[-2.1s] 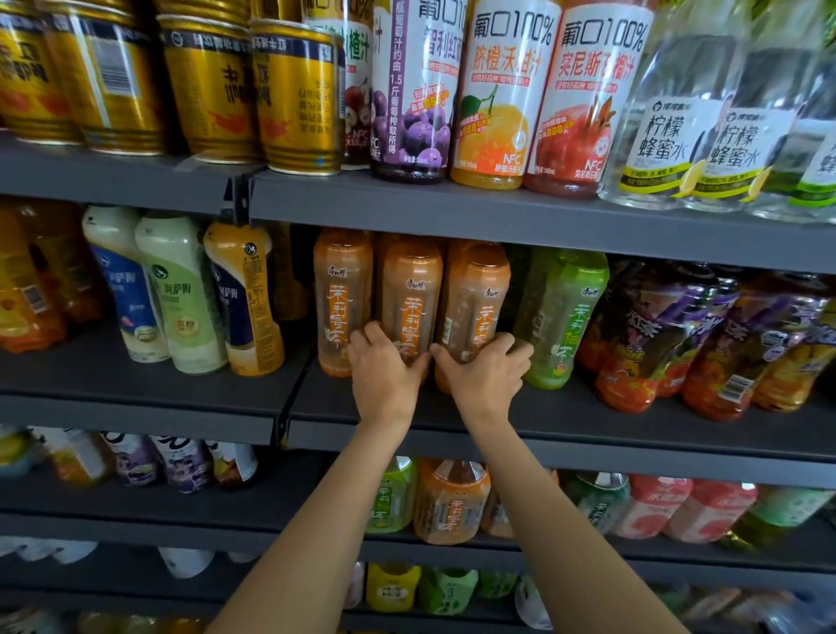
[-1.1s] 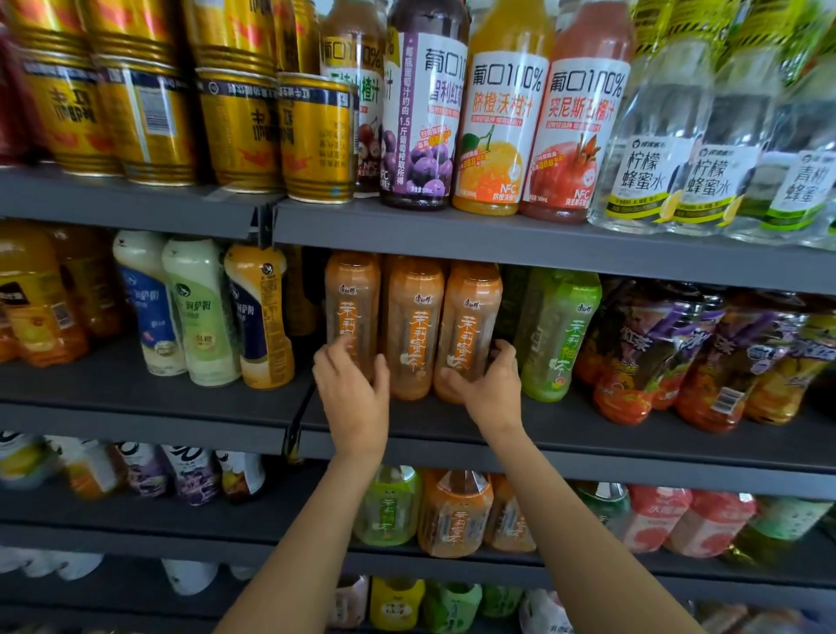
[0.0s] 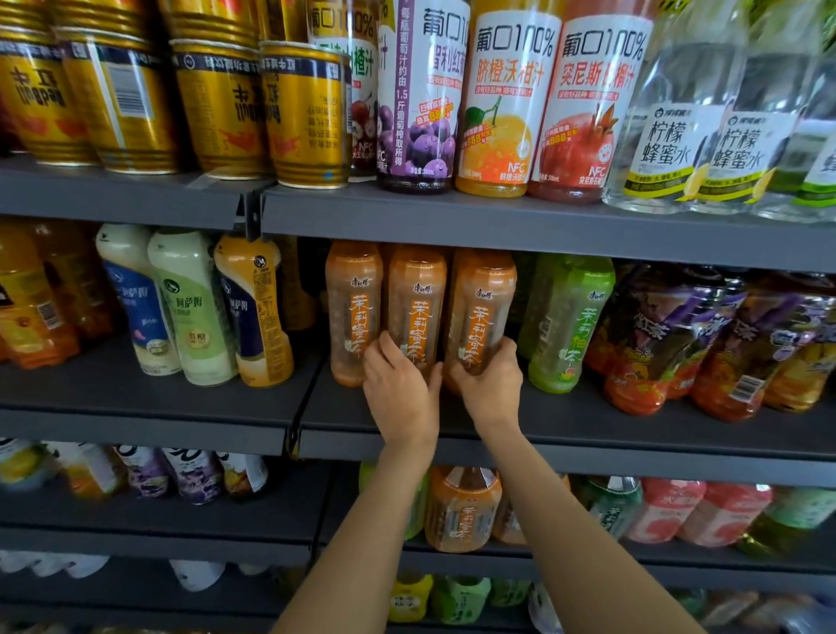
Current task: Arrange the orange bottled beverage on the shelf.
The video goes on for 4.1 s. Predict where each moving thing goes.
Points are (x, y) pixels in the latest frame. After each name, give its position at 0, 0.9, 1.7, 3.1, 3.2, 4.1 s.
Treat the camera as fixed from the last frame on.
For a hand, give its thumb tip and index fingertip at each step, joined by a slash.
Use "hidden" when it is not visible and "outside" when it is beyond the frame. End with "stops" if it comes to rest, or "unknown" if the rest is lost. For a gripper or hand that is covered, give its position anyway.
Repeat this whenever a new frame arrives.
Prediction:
orange tea bottle: (415, 315) (455, 296) (455, 296) (455, 296) (455, 296) (365, 329)
orange tea bottle: (478, 319) (411, 338) (385, 337) (493, 328) (495, 323) (485, 321)
orange tea bottle: hidden (480, 306) (509, 308) (464, 292) (464, 292) hidden
left hand: (440, 364)/(383, 333) (450, 364)/(398, 329) (418, 363)/(372, 333) (459, 349)/(412, 316) (426, 350)/(376, 325) (388, 375)/(334, 342)
right hand: (452, 359)/(486, 340) (437, 396)/(439, 358) (482, 325)/(525, 315) (469, 366)/(497, 343) (470, 357)/(502, 338) (405, 343)/(430, 306)

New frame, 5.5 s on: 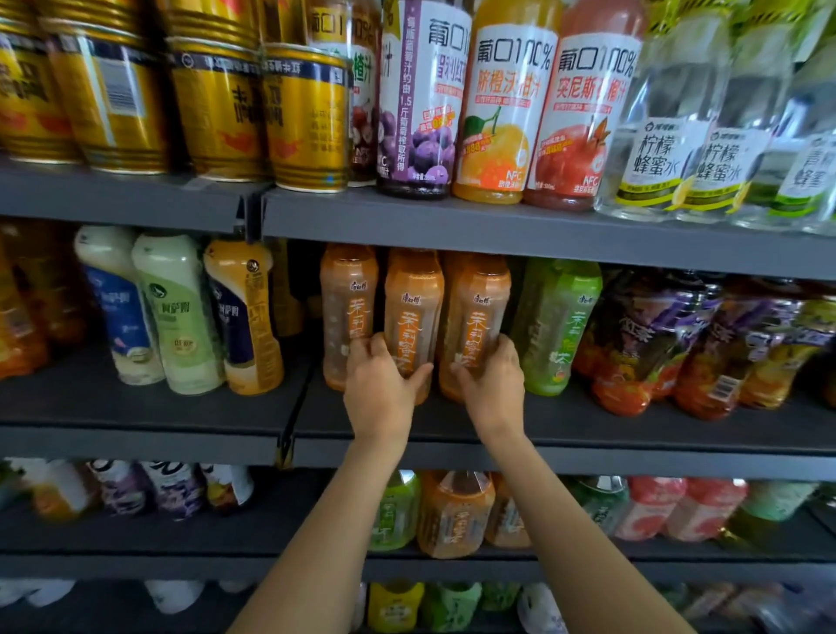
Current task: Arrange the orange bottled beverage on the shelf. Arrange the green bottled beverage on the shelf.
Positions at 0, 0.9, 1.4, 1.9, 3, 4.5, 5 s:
orange tea bottle: (349, 314) (351, 309) (300, 326) (294, 326) (351, 320) (359, 320) (359, 320)
orange tea bottle: (411, 323) (421, 323) (422, 326) (422, 326) (417, 320) (416, 274) (416, 274)
left hand: (428, 357)/(380, 332) (380, 353)/(325, 327) (334, 379)/(287, 349) (326, 381)/(283, 348) (380, 366)/(330, 339) (474, 388)/(454, 342) (476, 378)/(448, 347)
right hand: (456, 364)/(490, 337) (388, 372)/(397, 349) (350, 329)/(372, 311) (337, 342)/(376, 331) (400, 370)/(434, 352) (530, 356)/(573, 337) (531, 354)/(573, 333)

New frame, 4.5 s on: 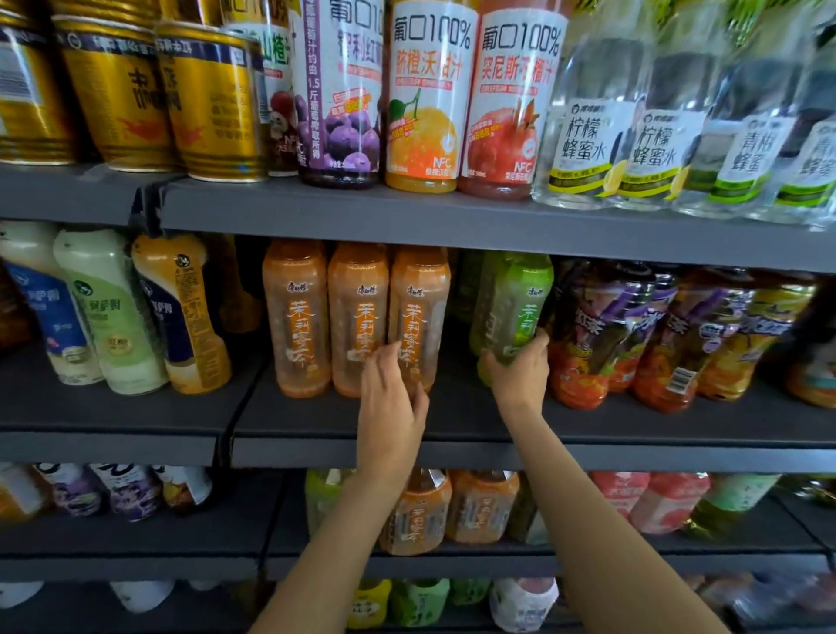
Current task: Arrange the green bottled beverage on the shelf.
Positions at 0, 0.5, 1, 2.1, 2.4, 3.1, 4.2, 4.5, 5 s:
green tea bottle: (515, 316) (510, 316) (438, 342) (377, 340) stops
green tea bottle: (485, 298) (485, 298) (485, 298) (473, 300) (474, 303) (516, 303) stops
left hand: (422, 383)/(400, 337) (424, 374)/(395, 342) (477, 351)/(421, 321) (413, 349)/(365, 318) (415, 347)/(365, 317) (415, 348)/(368, 315) (418, 353)/(372, 317) stops
right hand: (486, 350)/(530, 330) (486, 347)/(530, 325) (438, 402)/(448, 357) (458, 350)/(482, 332) (459, 353)/(479, 332) (505, 366)/(530, 334) (436, 315)/(440, 294) (447, 324)/(444, 297) (440, 317)/(432, 295)

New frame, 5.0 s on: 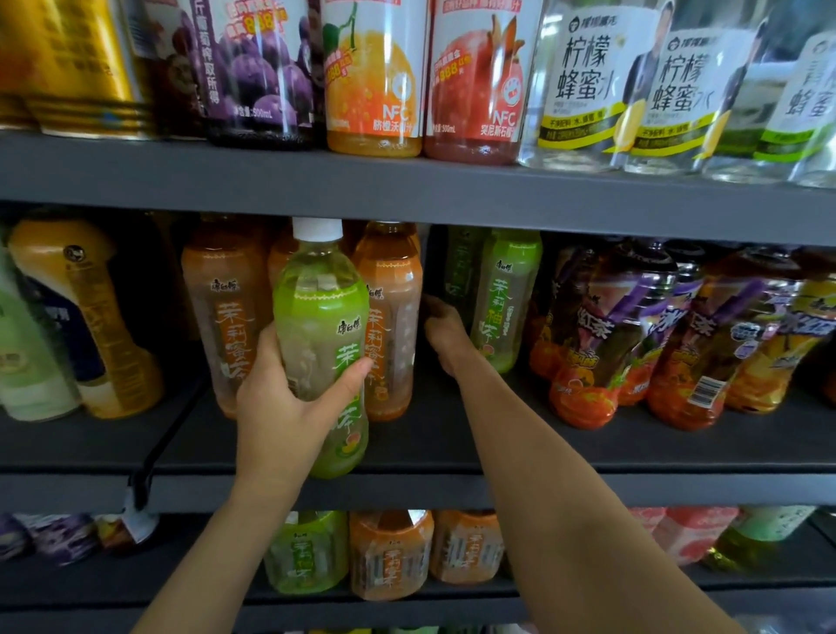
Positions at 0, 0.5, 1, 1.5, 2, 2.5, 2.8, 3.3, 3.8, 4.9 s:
green tea bottle: (324, 348) (326, 348) (326, 346) (328, 348) (329, 348) (324, 345) (326, 339) (326, 343) (327, 346) (479, 353)
green tea bottle: (504, 299) (502, 301) (456, 309) (482, 326) (526, 322) (526, 322) (526, 322) (526, 322) (524, 320) (459, 293)
green tea bottle: (462, 271) (462, 271) (462, 271) (462, 271) (462, 271) (461, 269) (462, 272) (447, 288) (440, 302) (440, 302)
left hand: (372, 367)/(321, 319) (376, 358)/(318, 318) (376, 362)/(318, 319) (375, 359)/(319, 320) (373, 359)/(316, 316) (379, 369)/(315, 320) (376, 365)/(315, 311) (377, 359)/(319, 314) (382, 356)/(316, 314) (502, 404)/(443, 347)
right hand: (422, 320)/(414, 295) (480, 336)/(533, 301) (429, 348)/(472, 333) (449, 374)/(494, 360) (449, 381)/(495, 342) (454, 306)/(485, 292) (443, 298)/(493, 292) (432, 336)/(469, 312) (484, 365)/(551, 343) (490, 432)/(484, 373)

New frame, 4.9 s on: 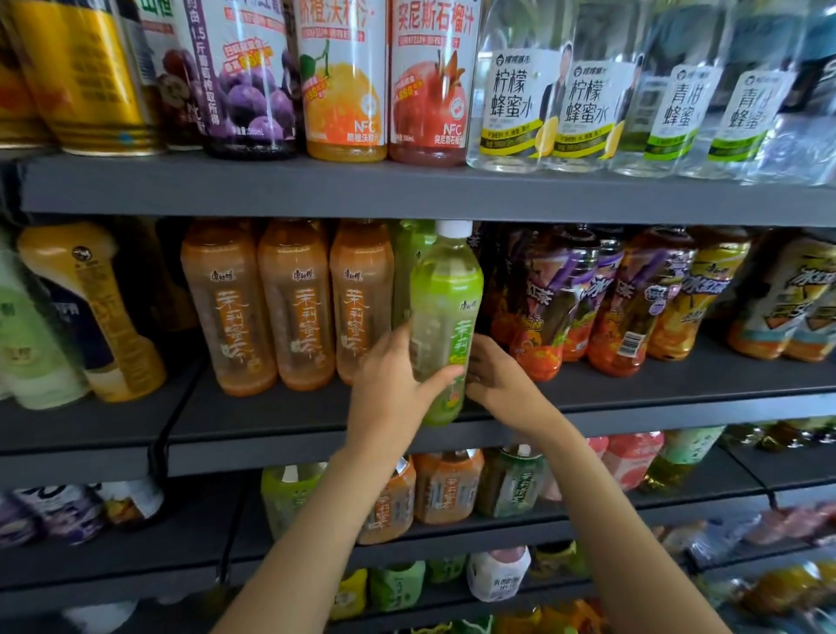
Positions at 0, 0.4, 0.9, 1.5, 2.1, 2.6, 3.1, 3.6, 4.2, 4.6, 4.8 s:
green tea bottle: (444, 322) (445, 303) (408, 323) (377, 321) (389, 315) (385, 319) (389, 326) (457, 310) (482, 299) (473, 305) (472, 307)
green tea bottle: (410, 264) (410, 264) (410, 264) (422, 288) (416, 287) (416, 287) (433, 288) hidden hidden hidden hidden
left hand: (463, 359)/(414, 318) (428, 356)/(397, 325) (426, 360)/(368, 335) (401, 365)/(344, 330) (400, 366)/(343, 326) (402, 363)/(347, 326) (411, 363)/(355, 337) (471, 334)/(412, 317) (439, 351)/(417, 343) (423, 364)/(406, 352) (396, 374)/(384, 344)
right hand: (457, 387)/(449, 339) (424, 363)/(444, 327) (438, 356)/(438, 314) (402, 324)/(426, 297) (417, 286)/(412, 277) (439, 295)/(448, 282) (414, 331)/(445, 302) (449, 392)/(447, 332) (432, 361)/(462, 347) (424, 365)/(458, 339) (423, 366)/(459, 341)

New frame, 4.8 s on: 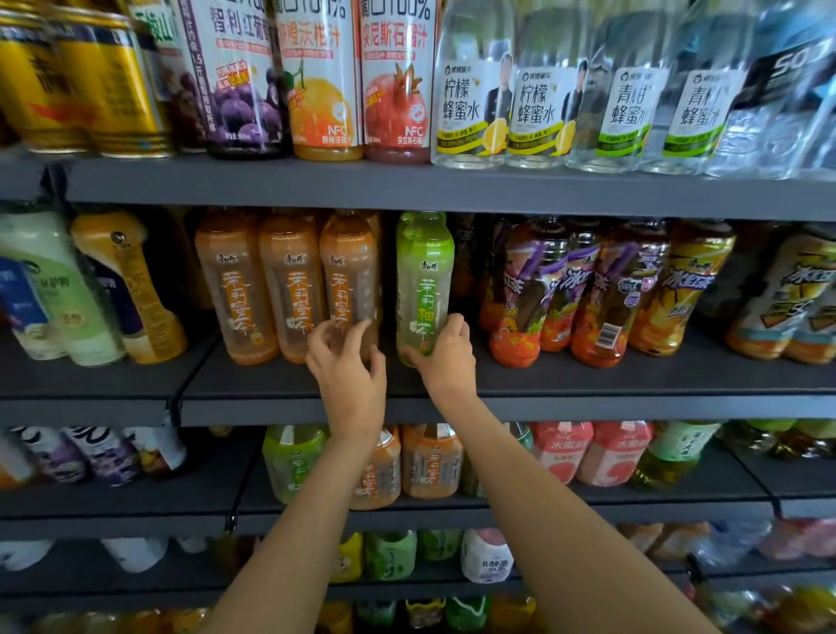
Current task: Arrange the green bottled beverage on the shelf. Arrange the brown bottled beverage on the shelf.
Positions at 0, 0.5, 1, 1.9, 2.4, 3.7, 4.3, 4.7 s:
green tea bottle: (423, 288) (415, 287) (415, 288) (494, 263) stops
brown tea bottle with purple label: (528, 293) (528, 293) (528, 293) (509, 286) (458, 303) (454, 303) (479, 298) (483, 295)
left hand: (375, 351)/(366, 323) (372, 358)/(374, 324) (372, 352)/(379, 318) (521, 321)/(479, 297) (475, 333)/(429, 309) (471, 335)/(426, 306) (495, 326)/(454, 309) (500, 320)/(460, 307)
right hand: (404, 346)/(440, 325) (404, 343)/(435, 323) (407, 354)/(437, 329) (500, 347)/(514, 318) (488, 311)/(531, 283) (484, 312)/(511, 291) (514, 318)/(526, 290) (500, 321)/(521, 284)

